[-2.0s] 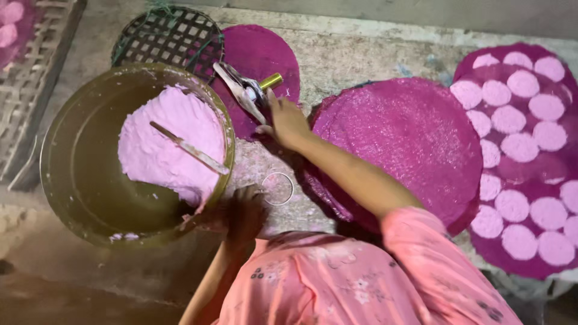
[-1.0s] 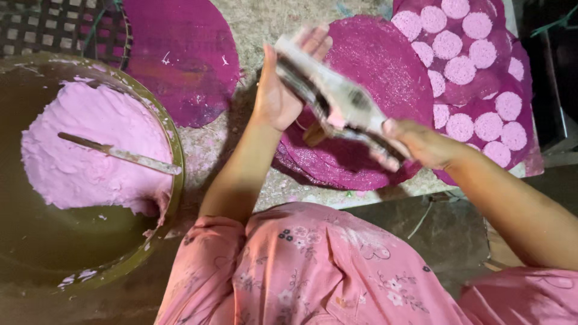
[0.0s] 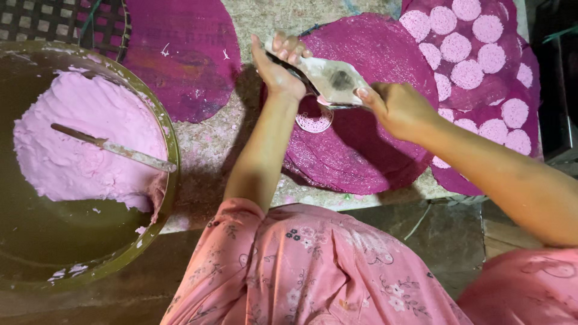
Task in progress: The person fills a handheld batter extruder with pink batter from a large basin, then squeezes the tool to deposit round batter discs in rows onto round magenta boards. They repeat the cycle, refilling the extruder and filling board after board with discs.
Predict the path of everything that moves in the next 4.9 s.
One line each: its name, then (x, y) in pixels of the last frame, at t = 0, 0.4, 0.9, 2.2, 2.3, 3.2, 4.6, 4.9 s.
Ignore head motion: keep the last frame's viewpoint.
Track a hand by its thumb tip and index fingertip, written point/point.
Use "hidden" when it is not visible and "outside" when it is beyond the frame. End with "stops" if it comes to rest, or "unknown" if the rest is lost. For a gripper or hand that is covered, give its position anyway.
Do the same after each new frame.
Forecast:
extruder barrel with handles and brass nozzle: (323, 99) (313, 110) (339, 144) (64, 205) (58, 206) (60, 209) outside outside
extruder plunger with wooden handles: (338, 81) (324, 93) (371, 106) (103, 143) (102, 149) (36, 126) outside outside
olive green basin of pink batter: (72, 164) (72, 164) (72, 164) (72, 164) (72, 164) (72, 164) (96, 156) (83, 158)
left hand: (249, 27)/(276, 47) (239, 44)/(265, 61) (323, 140)/(340, 116) (95, 227)/(104, 221) (90, 230)/(96, 222) (93, 213)/outside (54, 253)/(32, 247) outside
right hand: (362, 90)/(371, 105) (349, 102)/(358, 120) (409, 146)/(423, 115) (118, 221)/(38, 248) (125, 219)/(49, 256) (49, 166)/(39, 103) (166, 86)/(176, 68) (188, 118)/(195, 107)

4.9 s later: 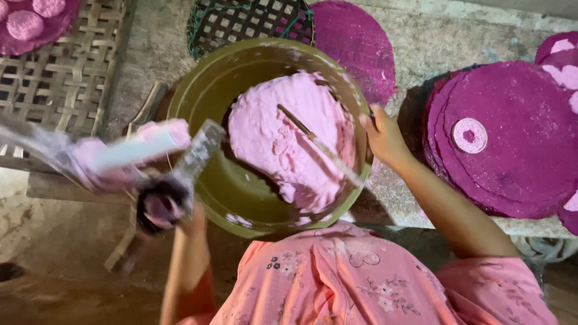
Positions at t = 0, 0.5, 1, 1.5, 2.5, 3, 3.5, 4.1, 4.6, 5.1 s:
extruder barrel with handles and brass nozzle: (163, 206) (171, 65) (211, 133) (202, 137) (204, 137) (200, 144) (200, 141) (193, 130) (200, 123) (199, 123)
extruder plunger with wooden handles: (108, 161) (166, 116) (224, 72) (205, 73) (209, 75) (200, 81) (199, 78) (190, 69) (205, 65) (206, 69)
olive green basin of pink batter: (269, 137) (286, 133) stops
long narrow spatula: (319, 144) (308, 173) (353, 125) (387, 133) (387, 133) (387, 133) (387, 133) (387, 133) (360, 124) (277, 167)
left hand: (193, 171)/(178, 160) (195, 58)/(176, 40) (234, 128)/(228, 122) (226, 126)/(212, 116) (227, 127)/(208, 116) (223, 129)/(214, 124) (222, 128)/(215, 123) (215, 119)/(181, 97) (220, 116)/(183, 88) (220, 114)/(188, 92)
right hand: (362, 120)/(366, 111) (313, 194)/(311, 179) (391, 139)/(379, 128) (264, 200)/(272, 200) (297, 193)/(278, 177) (259, 211)/(233, 193) (276, 174)/(254, 147) (267, 115)/(271, 77) (379, 128)/(381, 125) (313, 175)/(298, 171)

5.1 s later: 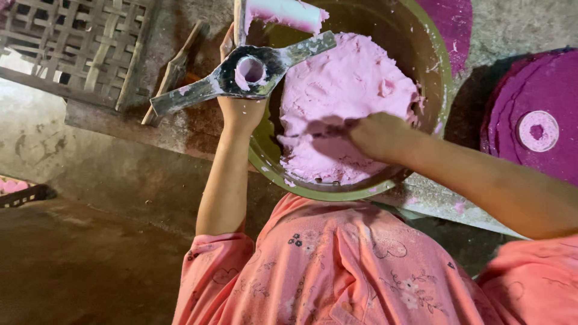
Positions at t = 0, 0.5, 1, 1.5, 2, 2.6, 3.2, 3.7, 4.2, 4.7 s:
extruder barrel with handles and brass nozzle: (250, 72) (251, 72) (272, 79) (326, 111) (337, 108) (344, 107) (321, 28) (324, 52) (330, 97) (345, 106)
extruder plunger with wooden handles: (266, 11) (266, 12) (291, 14) (373, 61) (393, 59) (397, 56) outside outside (393, 62) (403, 71)
long narrow spatula: (330, 132) (362, 175) (408, 156) (380, 126) (379, 127) (383, 128) (374, 121) (425, 107) (415, 130) (388, 133)
left hand: (272, 66)/(244, 36) (269, 65)/(242, 34) (291, 76)/(259, 27) (344, 122)/(337, 76) (345, 130)/(351, 64) (355, 102)/(360, 45) (325, 44)/outside (336, 30)/outside (346, 111)/(344, 91) (350, 117)/(362, 69)
right hand: (356, 147)/(340, 139) (384, 190)/(379, 177) (437, 169)/(419, 152) (407, 134)/(397, 134) (398, 142)/(392, 128) (394, 145)/(391, 131) (381, 133)/(374, 108) (425, 117)/(413, 99) (451, 158)/(447, 138) (412, 150)/(409, 134)

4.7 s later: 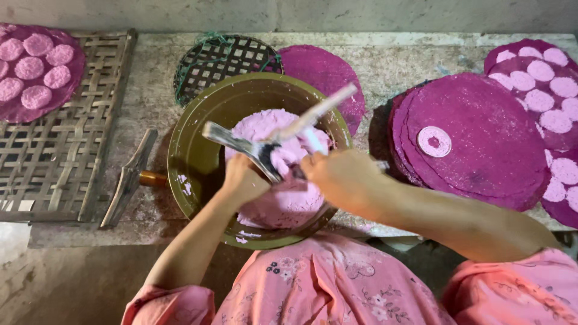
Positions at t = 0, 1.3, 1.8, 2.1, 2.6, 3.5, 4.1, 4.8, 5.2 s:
extruder barrel with handles and brass nozzle: (271, 161) (290, 159) (434, 177) (499, 155) (484, 160) (449, 129) (517, 126) outside outside
extruder plunger with wooden handles: (304, 124) (333, 87) (553, 184) outside (532, 144) (478, 115) outside outside outside
small white ring mold: (434, 142) (434, 142) (434, 142) (434, 142) (434, 142) (434, 142) (434, 142) (459, 168) (444, 157)
long narrow spatula: (300, 170) (298, 185) stops
stack of round magenta boards: (468, 143) (468, 143) (468, 143) (468, 143) (468, 143) (468, 143) (440, 143) (457, 131) (457, 131)
left hand: (278, 168)/(273, 130) (294, 161)/(299, 145) (448, 188)/(442, 170) (494, 174)/(511, 150) (470, 89)/(507, 57) (410, 72)/(423, 71) (375, 125)/(372, 114) (448, 194)/(453, 141) (435, 185)/(423, 131)
right hand: (325, 177)/(319, 166) (379, 123)/(355, 84) (546, 203)/outside outside (549, 168)/(496, 189) (501, 136)/(476, 165) outside/(515, 154) outside/(554, 164) outside/(550, 170)

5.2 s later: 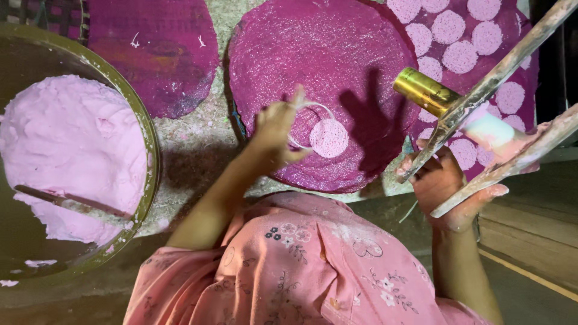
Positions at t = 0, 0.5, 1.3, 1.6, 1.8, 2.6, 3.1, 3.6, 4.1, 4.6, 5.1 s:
extruder barrel with handles and brass nozzle: (456, 110) (349, 115) (292, 120) (302, 106) (284, 104) (294, 100) (369, 69) (380, 70) (284, 84) (275, 81) (262, 79)
extruder plunger with wooden handles: (515, 152) (407, 110) (321, 103) (330, 91) (311, 91) (318, 85) (418, 68) (422, 69) (305, 53) (294, 58) (277, 57)
small white ring mold: (312, 125) (287, 124) (287, 124) (287, 124) (287, 124) (287, 124) (290, 122) (265, 83) stops
left hand: (307, 156)/(292, 87) (279, 98)/(295, 52) (225, 50)/(237, 56) (241, 36)/(251, 42) (216, 27)/(231, 36) (224, 24)/(244, 32) (294, 150)/(290, 88) (278, 110)/(254, 41) (180, 1)/(218, 15) (191, 14)/(218, 33) (169, 3)/(200, 24)
right hand: (508, 194)/(426, 137) (431, 153)/(364, 152) (349, 123)/(355, 160) (355, 114)/(364, 139) (334, 117)/(340, 138) (342, 109)/(344, 120) (436, 111)/(386, 101) (440, 104)/(391, 106) (340, 66)/(345, 106) (320, 70)/(332, 94) (304, 71)/(307, 82)

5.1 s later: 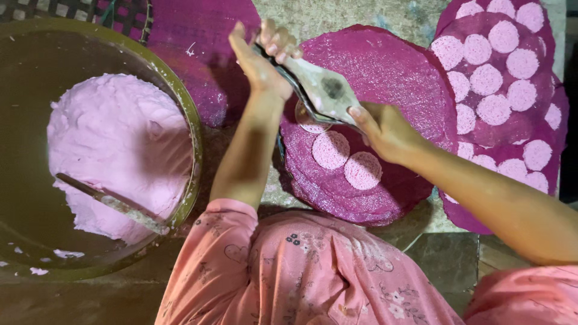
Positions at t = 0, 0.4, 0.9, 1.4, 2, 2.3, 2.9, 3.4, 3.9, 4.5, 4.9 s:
extruder barrel with handles and brass nozzle: (312, 106) (319, 95) (327, 91) (391, 78) (457, 131) (378, 177) (235, 310) (94, 218) (33, 194) (34, 198) (56, 157)
extruder plunger with wooden handles: (331, 88) (340, 77) (349, 76) (414, 72) (483, 129) (408, 173) outside (135, 226) (39, 113) (50, 115) (23, 74)
small white ring mold: (313, 115) (313, 115) (313, 115) (313, 115) (333, 72) (334, 67) stops
long narrow spatula: (112, 203) (112, 203) (112, 203) (112, 203) (112, 203) (112, 203) (112, 203) (117, 192) (122, 183) (22, 186) (84, 175)
left hand: (239, 24)/(264, 47) (252, 7)/(276, 29) (266, 35)/(291, 42) (291, 122)/(293, 78) (333, 103)/(338, 27) (384, 197)/(430, 155) (226, 299)/(276, 289) (95, 237)/(124, 224) (68, 207)/(62, 191) (60, 215)/(65, 194) (89, 170)/(88, 153)
right hand: (356, 106)/(352, 114) (367, 95)/(369, 113) (371, 99)/(371, 115) (423, 111)/(395, 122) (457, 171)/(437, 156) (403, 206)/(415, 185) outside (173, 191)/(168, 206) (153, 181)/(150, 172) (117, 179)/(62, 161) (133, 183)/(115, 156)

